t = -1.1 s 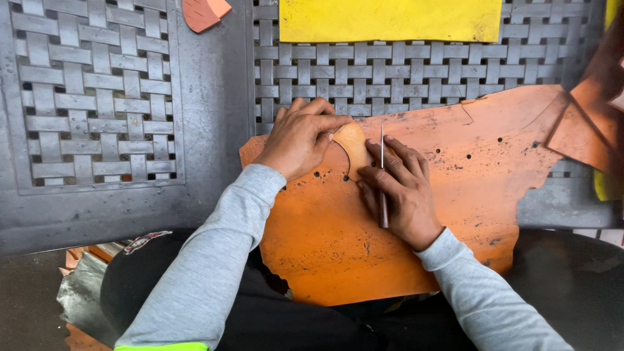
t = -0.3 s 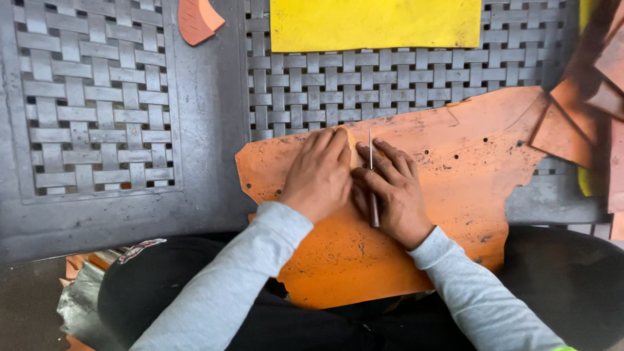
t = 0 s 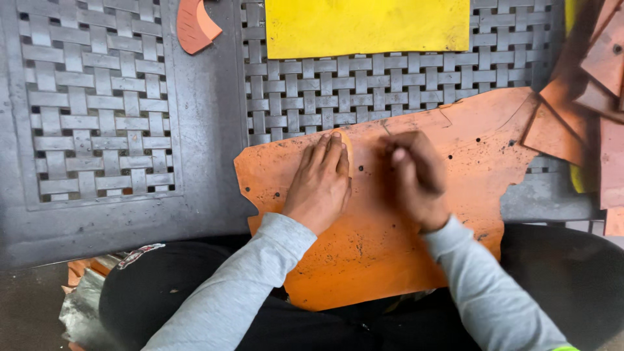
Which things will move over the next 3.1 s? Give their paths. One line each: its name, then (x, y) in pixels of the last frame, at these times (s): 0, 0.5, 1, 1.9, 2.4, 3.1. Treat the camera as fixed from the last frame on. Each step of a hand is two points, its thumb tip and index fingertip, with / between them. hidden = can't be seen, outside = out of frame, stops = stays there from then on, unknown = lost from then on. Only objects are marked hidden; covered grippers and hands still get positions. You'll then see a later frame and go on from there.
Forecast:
awl with dark wooden handle: (417, 164) (404, 110) (398, 110) (404, 160) (395, 215) (367, 240)
left hand: (346, 179)/(340, 148) (340, 175)/(340, 143) (338, 176)/(340, 145) (349, 183)/(345, 149) (350, 186)/(346, 153) (345, 179)/(339, 165)
right hand: (391, 153)/(384, 143) (379, 100)/(374, 116) (373, 98)/(368, 118) (393, 136)/(380, 157) (387, 192)/(376, 210) (359, 229)/(354, 220)

